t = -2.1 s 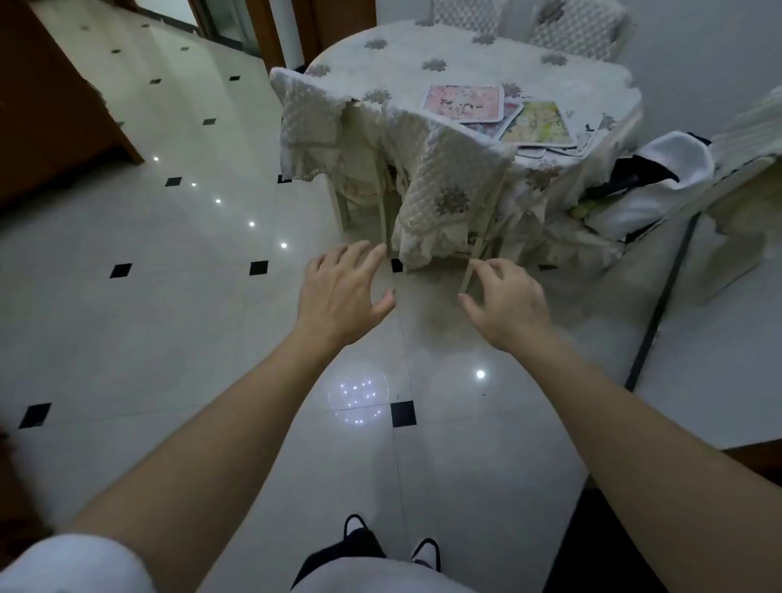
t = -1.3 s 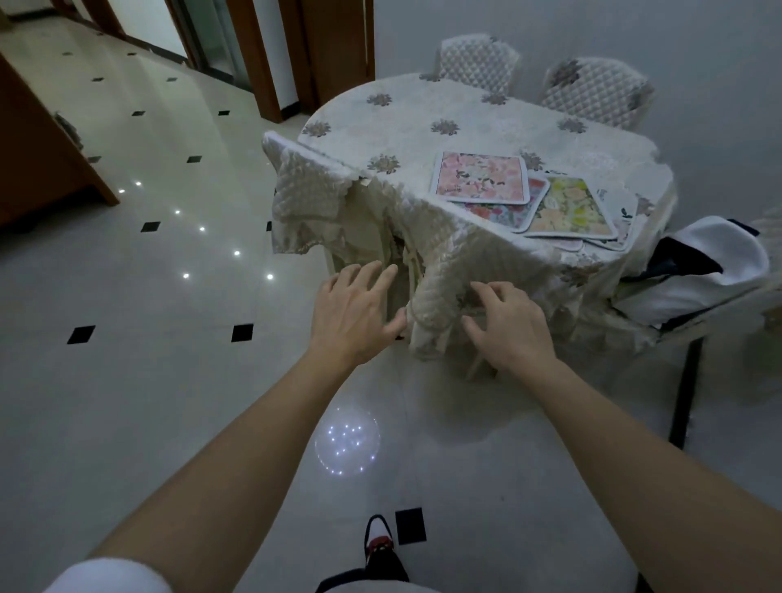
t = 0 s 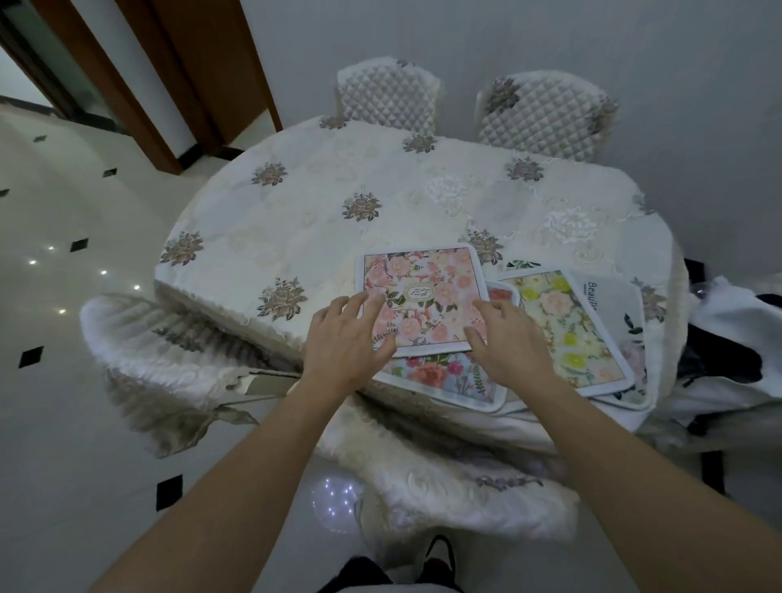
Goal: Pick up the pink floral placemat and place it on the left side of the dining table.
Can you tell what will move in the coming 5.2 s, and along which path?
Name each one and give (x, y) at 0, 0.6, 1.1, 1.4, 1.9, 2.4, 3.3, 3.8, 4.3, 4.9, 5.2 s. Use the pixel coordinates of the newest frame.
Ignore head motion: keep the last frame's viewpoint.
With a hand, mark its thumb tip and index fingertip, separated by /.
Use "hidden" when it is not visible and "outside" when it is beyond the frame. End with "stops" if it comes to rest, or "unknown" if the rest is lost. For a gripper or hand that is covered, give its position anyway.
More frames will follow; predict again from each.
pink floral placemat: (420, 297) (419, 296) (423, 300) (419, 300) (444, 272) (371, 305) (61, 398) outside outside outside outside
left hand: (392, 334)/(378, 296) (372, 298)/(356, 287) (371, 292)/(358, 291) (370, 278)/(367, 283) (369, 239)/(367, 260) (273, 294)/(283, 312) outside outside outside outside outside
right hand: (469, 328)/(477, 305) (484, 304)/(498, 301) (475, 297)/(480, 303) (468, 279)/(464, 288) (521, 252)/(514, 268) (444, 270)/(443, 289) (97, 320)/(115, 335) outside/(1, 318) outside outside (15, 151)/(22, 166)

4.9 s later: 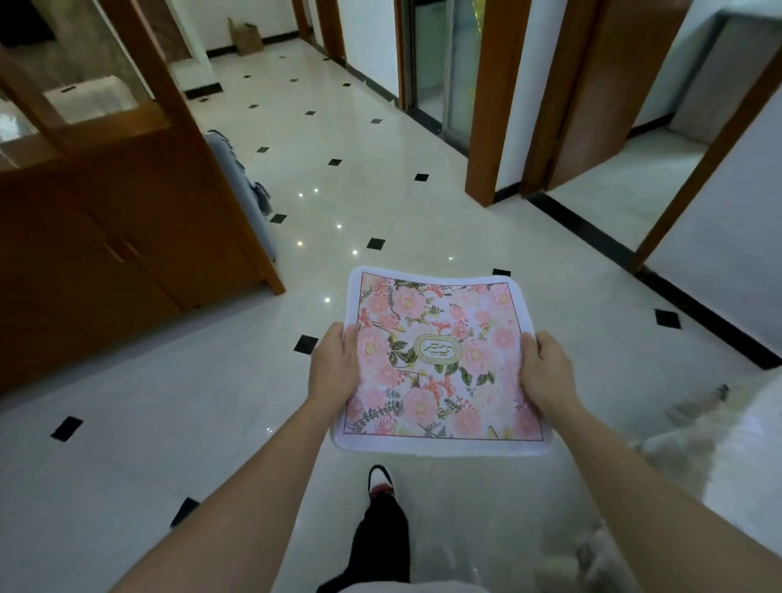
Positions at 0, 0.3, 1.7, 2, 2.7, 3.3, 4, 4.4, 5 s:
pink floral placemat: (437, 353) (470, 280) (725, 156) outside outside outside outside outside outside
left hand: (353, 325)/(352, 349) (403, 249)/(402, 268) (688, 115)/(675, 130) (759, 115)/(746, 126) outside outside outside outside outside
right hand: (531, 336)/(529, 360) (552, 273)/(545, 293) outside/(781, 189) outside outside outside outside outside outside

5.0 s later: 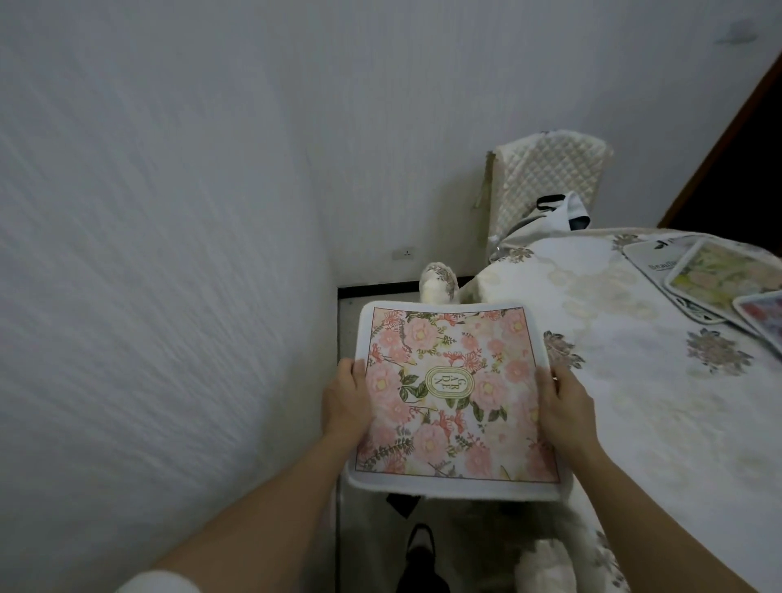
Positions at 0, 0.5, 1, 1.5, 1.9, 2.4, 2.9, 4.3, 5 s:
pink floral placemat: (451, 389) (469, 291) (528, 265) (599, 330) (600, 355) (590, 368) (593, 373) (609, 380) (609, 380)
left hand: (359, 361)/(362, 379) (402, 257)/(403, 274) (474, 225)/(470, 241) (571, 278)/(560, 287) (581, 308)/(570, 307) (568, 319)/(558, 319) (571, 324)/(564, 322) (581, 354)/(603, 333) (668, 409)/(716, 406)
right hand: (540, 367)/(534, 383) (546, 291)/(540, 305) (606, 280)/(597, 294) (677, 378)/(662, 392) (648, 424)/(640, 426) (638, 433)/(627, 439) (641, 441)/(631, 448) (615, 403)/(665, 427) (696, 469)/(758, 495)

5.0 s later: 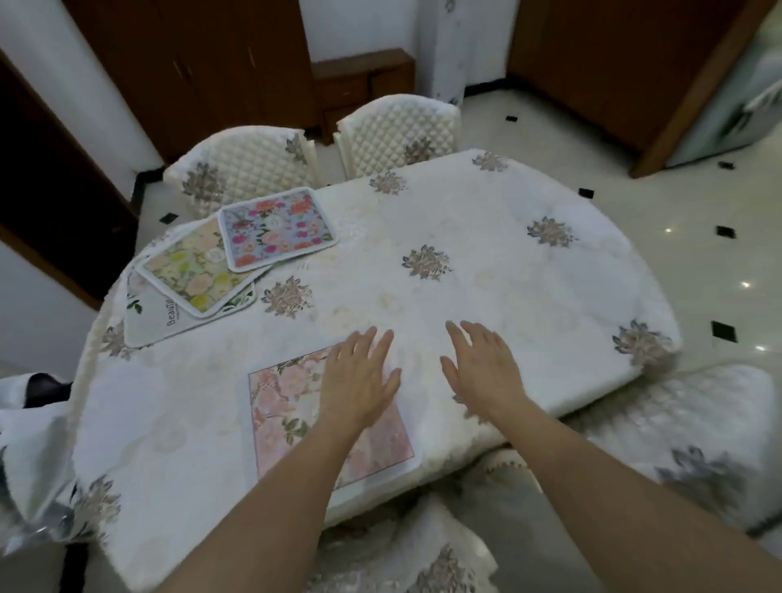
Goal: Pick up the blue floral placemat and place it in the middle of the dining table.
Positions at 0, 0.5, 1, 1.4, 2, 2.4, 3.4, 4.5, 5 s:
left hand: (398, 367)/(387, 330) (690, 371)/(693, 331) outside outside outside outside outside (578, 63)/(563, 56) (521, 53)/(505, 50)
right hand: (445, 358)/(453, 324) (780, 409)/outside outside outside outside outside outside (586, 63)/(577, 55) (526, 56)/(515, 51)

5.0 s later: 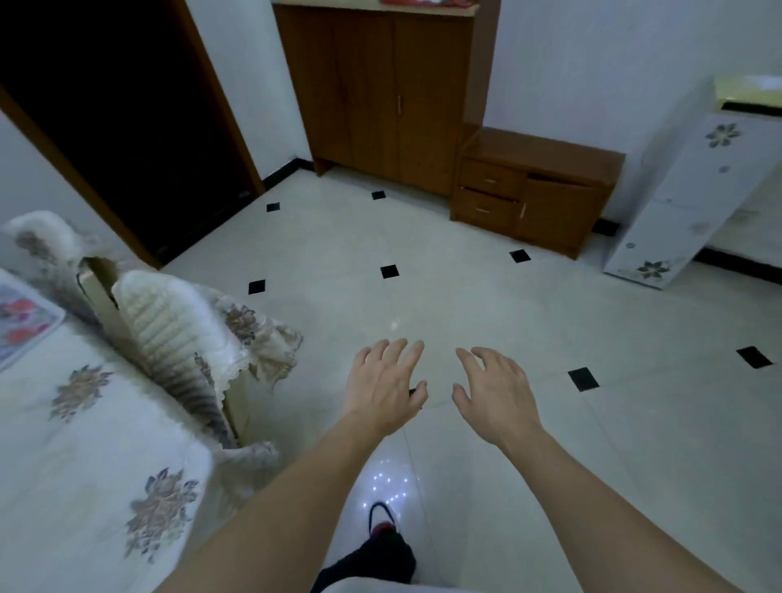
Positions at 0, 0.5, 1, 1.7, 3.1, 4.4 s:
blue floral placemat: (20, 318) (20, 318) (20, 318) (20, 318) (20, 318) outside
left hand: (422, 382)/(414, 346) (353, 270)/(347, 249) (278, 214)/(268, 200) (190, 173)/(171, 168) outside outside
right hand: (460, 390)/(465, 358) (383, 259)/(385, 238) (304, 208)/(303, 194) (207, 161)/(200, 155) outside outside

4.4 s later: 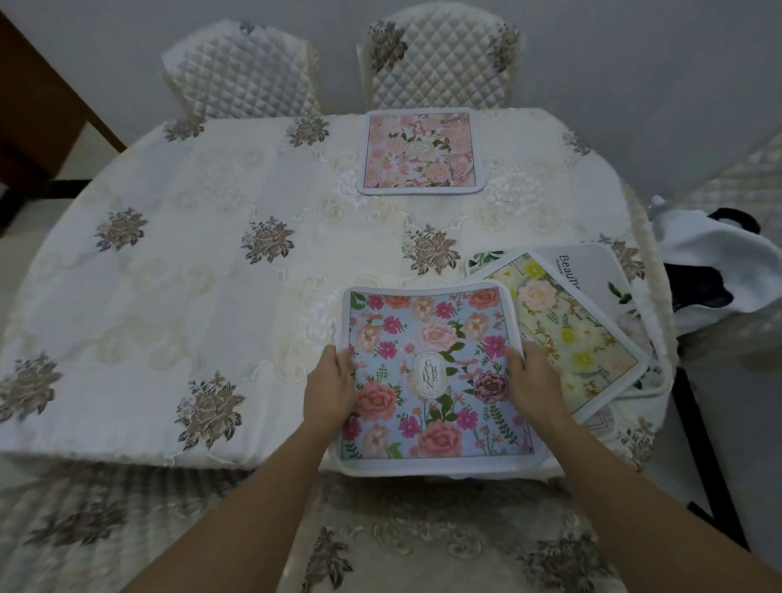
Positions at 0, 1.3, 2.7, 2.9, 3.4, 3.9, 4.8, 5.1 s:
blue floral placemat: (430, 374) outside outside outside outside outside outside outside
left hand: (343, 349)/(349, 368) outside outside outside outside outside outside outside
right hand: (511, 349)/(509, 362) (14, 517)/(63, 522) outside outside outside outside outside outside

